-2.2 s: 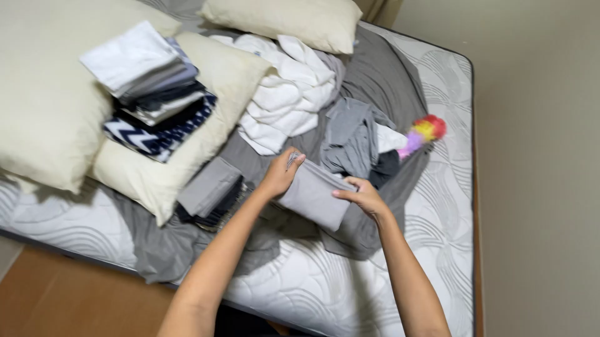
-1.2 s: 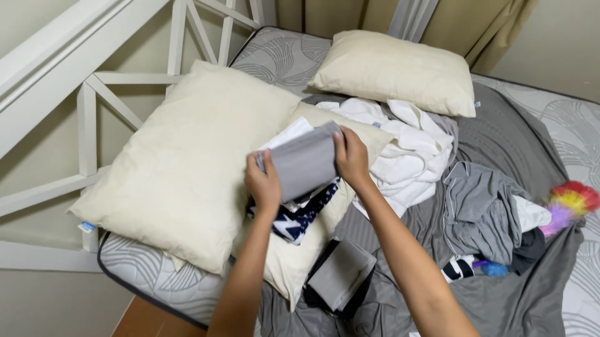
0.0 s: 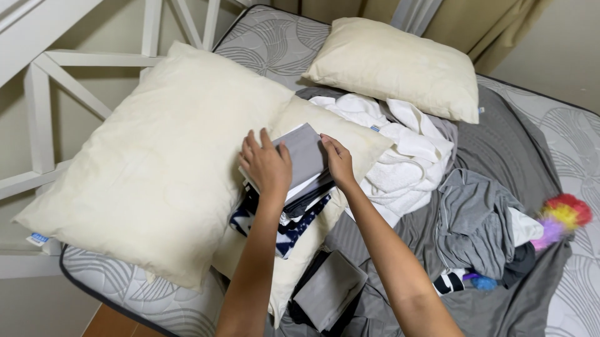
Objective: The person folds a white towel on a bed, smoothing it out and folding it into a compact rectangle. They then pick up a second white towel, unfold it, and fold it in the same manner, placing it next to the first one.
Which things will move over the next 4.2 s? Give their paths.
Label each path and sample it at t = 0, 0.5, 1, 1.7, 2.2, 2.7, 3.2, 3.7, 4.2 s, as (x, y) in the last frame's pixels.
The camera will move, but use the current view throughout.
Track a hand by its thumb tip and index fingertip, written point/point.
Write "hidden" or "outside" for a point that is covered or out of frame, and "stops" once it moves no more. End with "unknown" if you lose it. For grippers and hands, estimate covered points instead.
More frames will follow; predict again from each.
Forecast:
folded gray cloth: (300, 156) (280, 159) stops
white towel with black tag: (409, 164) (409, 164) (409, 164) (409, 166) (411, 189) (451, 273) outside outside outside
left hand: (281, 143)/(262, 131) (380, 190)/(379, 175) (387, 207)/(388, 192) (362, 226)/(361, 214) (392, 255)/(390, 235) (437, 314)/(416, 263) outside/(478, 321) outside outside/(484, 324)
right hand: (325, 140)/(321, 135) (394, 177)/(386, 176) (408, 212)/(403, 189) (401, 184)/(410, 177) (401, 227)/(395, 219) (486, 300)/(473, 298) outside outside outside

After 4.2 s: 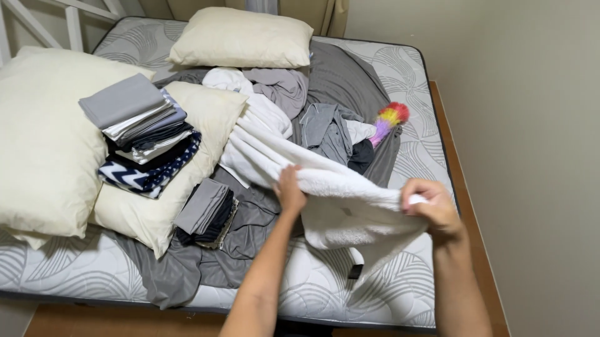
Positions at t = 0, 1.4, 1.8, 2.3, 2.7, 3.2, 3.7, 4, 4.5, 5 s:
white towel with black tag: (333, 197) (325, 199) (315, 199) (328, 173) (310, 187) (315, 175) (313, 173) (312, 161) (367, 166) (359, 207)
left hand: (302, 191)/(299, 167) (288, 191)/(280, 188) (320, 221)/(322, 213) (299, 198)/(300, 191) (289, 188)/(285, 184) (280, 207)/(278, 185) (259, 197)/(260, 194) (264, 182)/(266, 178) (293, 116)/(303, 115) (375, 215)/(368, 205)
right hand: (413, 207)/(408, 206) (371, 192)/(382, 171) (325, 221)/(318, 208) (372, 132)/(382, 111) (326, 213)/(326, 205) (295, 247)/(293, 237) (307, 233)/(310, 228) (314, 205)/(313, 207) (492, 162)/(476, 145) (383, 225)/(382, 219)

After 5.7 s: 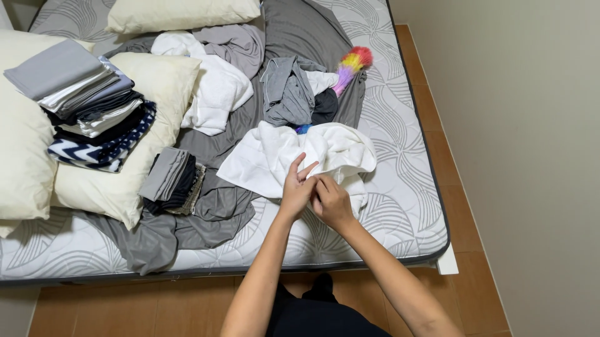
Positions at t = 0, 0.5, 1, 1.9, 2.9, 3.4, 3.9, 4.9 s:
white towel with black tag: (300, 161) (292, 159) (265, 143) (205, 160) (213, 159) (242, 135) (252, 118) (287, 142)
left hand: (314, 177)/(305, 154) (278, 177)/(266, 149) (234, 135)/(237, 131) (96, 103)/(92, 97) (104, 117)/(102, 113) (86, 94)/(86, 88) (105, 89)/(108, 82) (166, 124)/(166, 117)
right hand: (315, 192)/(314, 180) (288, 179)/(286, 171) (250, 144)/(247, 129) (313, 190)/(315, 192) (307, 198)/(323, 202) (383, 103)/(395, 93) (422, 83)/(425, 84) (406, 124)/(407, 120)

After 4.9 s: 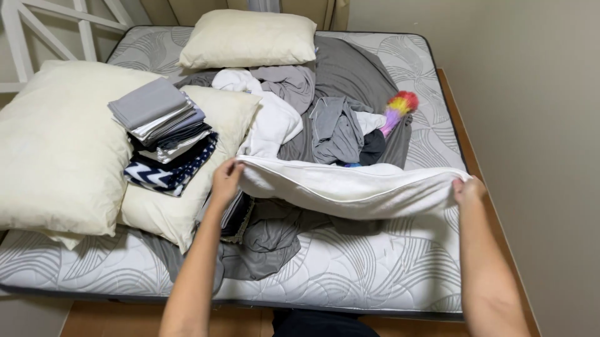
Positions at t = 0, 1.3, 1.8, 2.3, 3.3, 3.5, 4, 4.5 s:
white towel with black tag: (352, 187) (346, 186) (354, 188) (375, 184) (393, 182) (395, 189) (373, 198) (379, 191)
left hand: (242, 165)/(242, 158) (304, 193)/(304, 185) (314, 187)/(314, 181) (336, 223)/(334, 206) (318, 203)/(321, 193) (315, 195)/(316, 187) (362, 200)/(354, 199) (347, 205)/(347, 193)
right hand: (473, 176)/(472, 171) (339, 187)/(336, 178) (397, 192)/(397, 179) (454, 161)/(464, 149) (493, 143)/(498, 132) (490, 153)/(488, 145) (359, 209)/(358, 187) (390, 161)/(388, 156)

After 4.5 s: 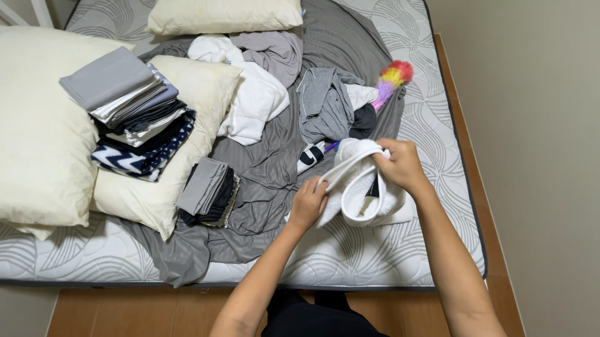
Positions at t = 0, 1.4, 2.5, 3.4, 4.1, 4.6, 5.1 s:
white towel with black tag: (361, 183) (349, 175) (340, 216) (330, 141) (331, 174) (330, 155) (330, 153)
left hand: (327, 196)/(327, 183) (241, 139)/(240, 138) (264, 184)/(257, 177) (204, 179)/(210, 176) (228, 179)/(225, 173) (246, 122)/(241, 119) (256, 112)/(251, 110)
right hand: (373, 152)/(371, 146) (425, 186)/(435, 173) (420, 193)/(422, 203) (473, 204)/(470, 198) (447, 208)/(447, 201) (430, 154)/(430, 152) (418, 132)/(419, 131)

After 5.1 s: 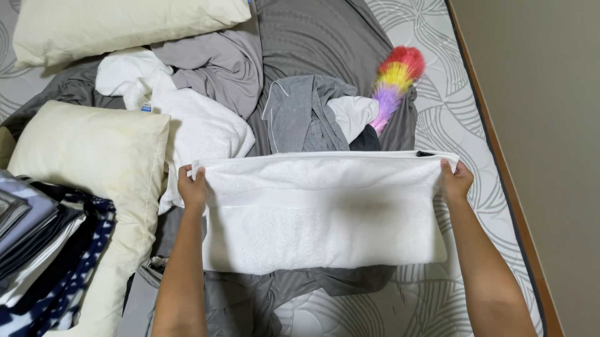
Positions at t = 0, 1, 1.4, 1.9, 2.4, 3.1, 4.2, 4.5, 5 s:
white towel with black tag: (322, 213) (324, 207) (321, 207) (324, 205) (334, 219) (355, 267) (347, 260) (348, 262) (331, 269)
left hand: (202, 169)/(195, 167) (200, 160)/(196, 155) (206, 173)/(196, 171) (218, 246)/(210, 255) (188, 279)/(196, 272) (247, 307)/(237, 309) (229, 242)/(230, 246) (234, 248)/(217, 246) (332, 251)/(313, 226)
right hand: (444, 158)/(445, 156) (451, 155)/(446, 154) (437, 178)/(442, 178) (438, 243)/(438, 250) (497, 236)/(497, 239) (463, 272)/(480, 260) (291, 220)/(299, 213) (338, 212)/(342, 202) (427, 220)/(438, 214)

